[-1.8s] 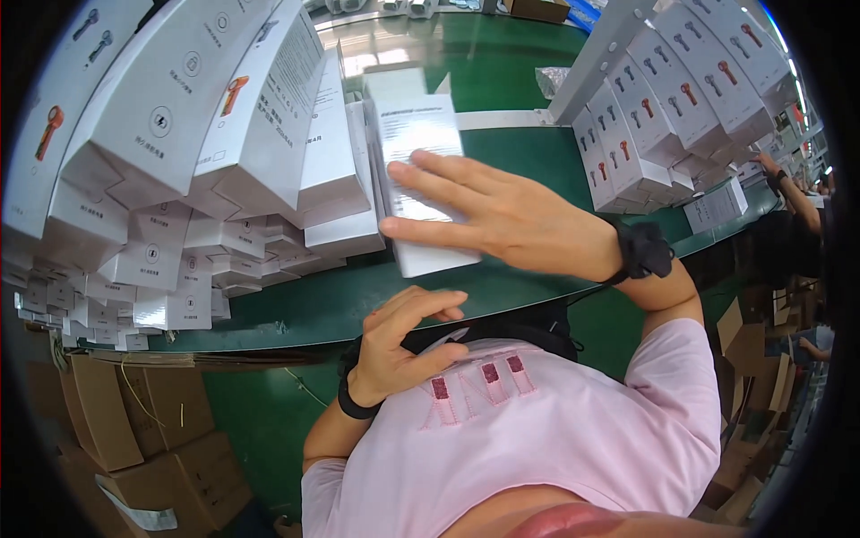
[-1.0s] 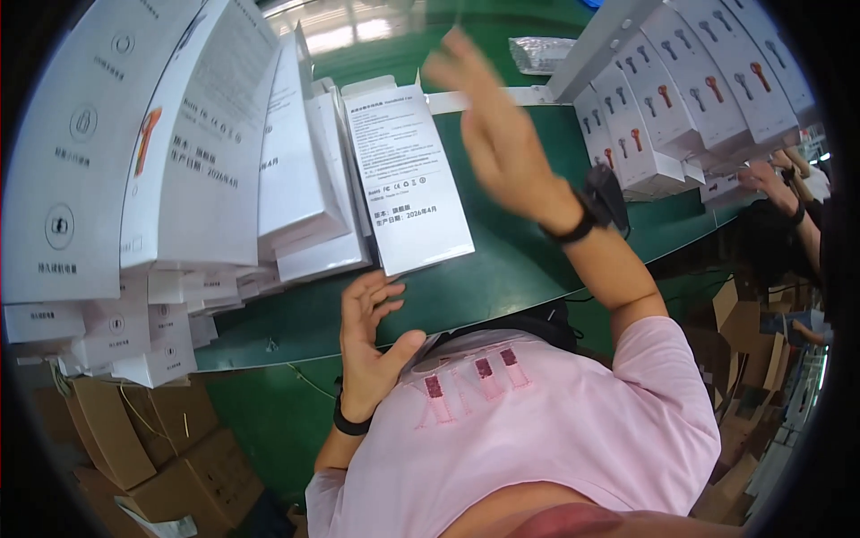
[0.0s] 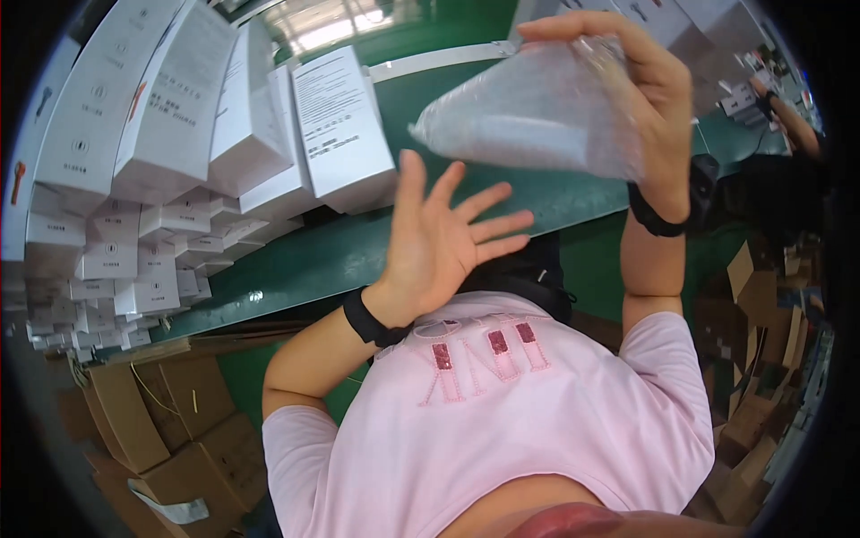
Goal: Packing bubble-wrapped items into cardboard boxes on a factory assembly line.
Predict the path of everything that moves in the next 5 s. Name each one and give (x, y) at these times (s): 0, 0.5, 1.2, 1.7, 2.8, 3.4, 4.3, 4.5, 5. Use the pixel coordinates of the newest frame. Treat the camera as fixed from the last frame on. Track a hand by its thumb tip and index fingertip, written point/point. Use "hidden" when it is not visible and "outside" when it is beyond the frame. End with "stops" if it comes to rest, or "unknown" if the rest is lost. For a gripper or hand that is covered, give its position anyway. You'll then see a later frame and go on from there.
bubble-wrapped handheld fan: (531, 114) (565, 188) (518, 139) (499, 142) stops
white printed product box: hidden hidden hidden hidden outside (458, 111) (437, 170) (493, 199) (480, 126)
left hand: (405, 151)/(477, 169) (454, 195)/(511, 190) (440, 185)/(507, 179) (352, 433)/(378, 336) (422, 240)/(411, 179) (487, 229)/(375, 117) (451, 277)/(421, 159) (412, 106)/(462, 109) (449, 111)/(533, 122)
right hand: (583, 48)/(549, 33) (669, 199)/(679, 150) (554, 98)/(560, 33) (394, 34)/(426, 7) outside (525, 187)/(516, 156) (701, 107)/(710, 52) (588, 83)/(587, 52) (571, 74)/(536, 64)

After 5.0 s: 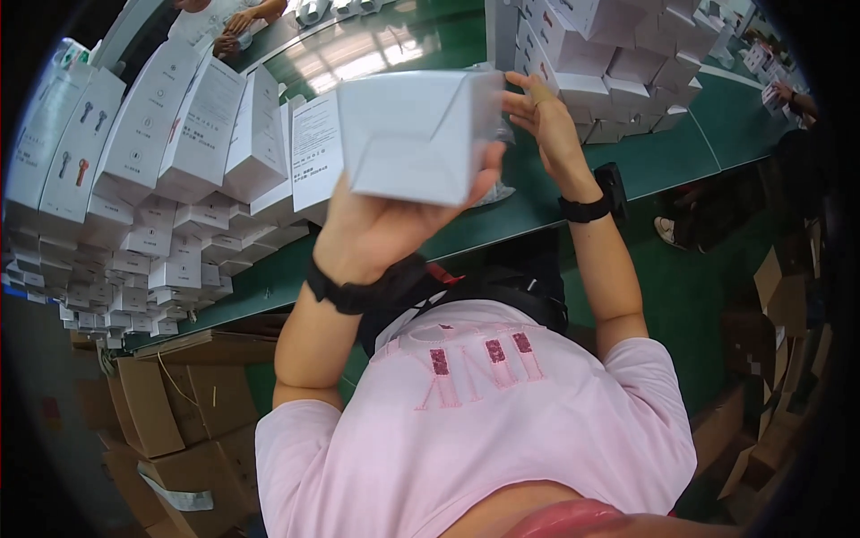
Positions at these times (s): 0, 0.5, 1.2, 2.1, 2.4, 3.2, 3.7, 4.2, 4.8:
bubble-wrapped handheld fan: (500, 155) (500, 155) (485, 145) (723, 169) (566, 121) (544, 110) (498, 233) (512, 186) (471, 144)
white printed product box: (417, 134) (360, 239) (289, 265) (512, 192) (477, 179) (486, 165) (483, 208) (486, 170) (484, 171)
small clear accessory packet: hidden (497, 119) hidden hidden hidden hidden (453, 128) (473, 128) (498, 129)
left hand: (390, 126)/(465, 125) (272, 234)/(381, 176) (239, 338)/(273, 238) (489, 260)/(464, 160) (498, 228)/(456, 153) (482, 194)/(460, 127) (501, 273)/(461, 171) (463, 221)/(428, 133) (467, 177)/(438, 113)
right hand: (533, 81)/(507, 79) (489, 125)/(491, 100) (467, 118)/(479, 62) (727, 110)/(726, 70) (648, 25)/(664, 6) (585, 52)/(606, 37) (517, 219)/(503, 202) (506, 140)/(493, 118) (492, 115)/(482, 93)

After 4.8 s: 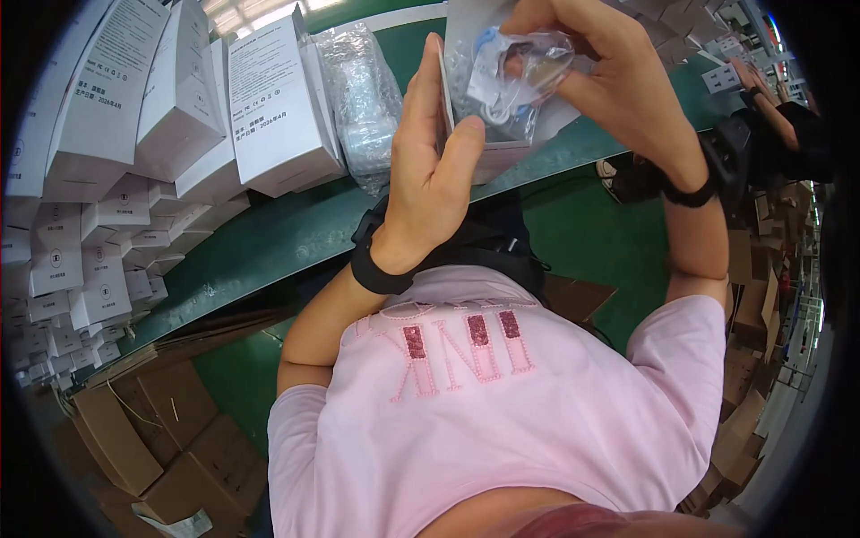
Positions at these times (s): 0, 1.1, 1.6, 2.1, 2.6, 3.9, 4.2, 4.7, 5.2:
bubble-wrapped handheld fan: (468, 87) (518, 88) hidden hidden hidden hidden hidden hidden hidden
white printed product box: (494, 121) (560, 57) (559, 58) (554, 84) (581, 17) (714, 78) (690, 77) (707, 80) (707, 80)
left hand: (475, 127)/(435, 47) (502, 154)/(459, 67) (496, 157)/(492, 84) (516, 161)/(452, 60) (481, 155)/(477, 61) (443, 231)/(442, 193) (412, 245)/(418, 209) (409, 253)/(413, 222) (438, 211)/(440, 187)
right hand: (537, 59)/(528, 30) (532, 155)/(539, 147) (504, 119)/(498, 39) (535, 148)/(513, 107) (518, 162)/(507, 95) (716, 80)/(737, 90) (689, 70)/(713, 85) (598, 109)/(603, 97) (616, 112)/(617, 107)

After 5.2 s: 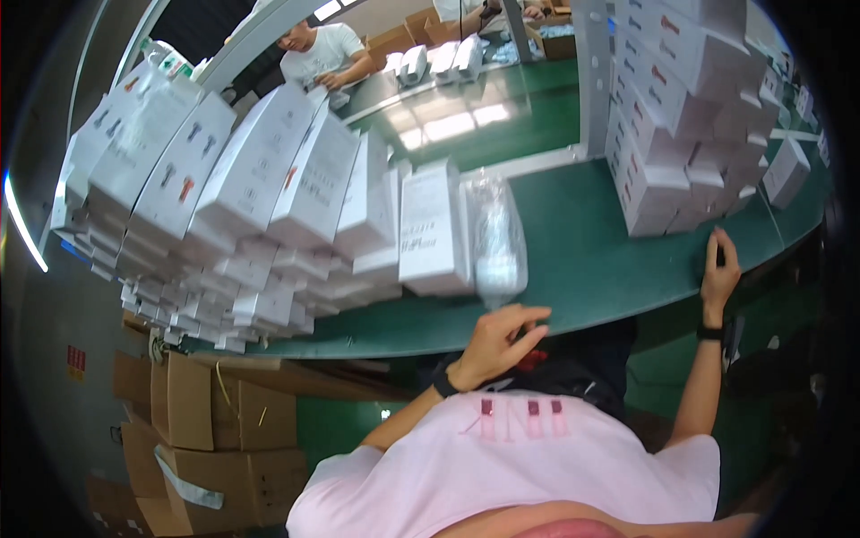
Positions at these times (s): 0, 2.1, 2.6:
left hand: (540, 333)/(545, 314) (580, 335)/(545, 302) (586, 191)/(565, 204)

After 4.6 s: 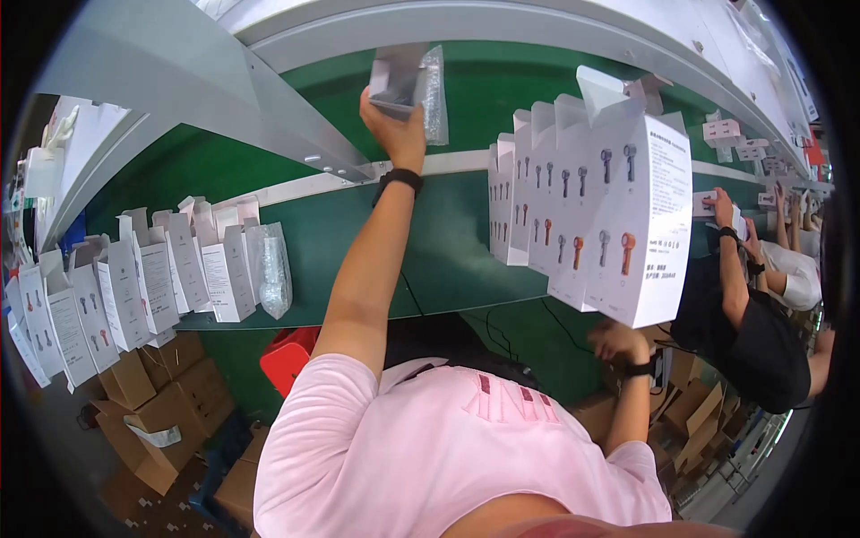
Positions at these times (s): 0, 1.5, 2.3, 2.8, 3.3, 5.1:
white printed product box: (395, 83) (463, 192) stops
bubble-wrapped handheld fan: (433, 97) (354, 316) (186, 386) (215, 329) (244, 317) (311, 37)
left hand: (433, 107)/(376, 90) (336, 251)/(383, 253) (226, 393)/(174, 352) (209, 327)/(256, 302) (244, 303)/(299, 305) (346, 339)/(346, 320)
right hand: (604, 334)/(601, 335) (412, 345)/(415, 277) (243, 399)/(202, 357) (214, 357)/(173, 303) (274, 302)/(288, 257) (299, 40)/(298, 46)

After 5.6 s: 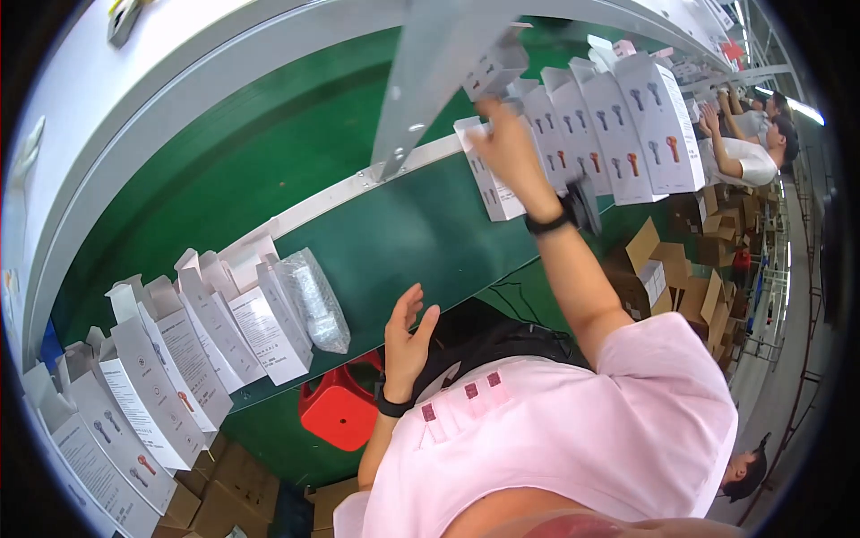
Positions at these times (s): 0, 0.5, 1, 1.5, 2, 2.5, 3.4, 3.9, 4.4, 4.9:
white printed product box: (494, 70) (479, 100) (463, 208) (474, 183) stops
bubble-wrapped handheld fan: hidden hidden (479, 52) (449, 91) (513, 291) (458, 349) (431, 342) (401, 363) (393, 344) (418, 330)
left hand: (435, 310)/(419, 288) (467, 281)/(404, 244) (465, 219)/(425, 208) (438, 241)/(417, 218) (453, 278)/(466, 250) (445, 385)/(356, 362) (376, 377)/(372, 308) (399, 391)/(317, 408) (398, 396)/(308, 389) (379, 346)/(370, 314)
right hand: (469, 134)/(484, 116) (498, 102)/(509, 114) (462, 71)/(512, 55) (426, 63)/(450, 67) (564, 324)/(578, 246) (521, 394)/(503, 395) (490, 377)/(486, 375) (464, 419)/(463, 414) (474, 367)/(466, 374) (442, 323)/(424, 280)

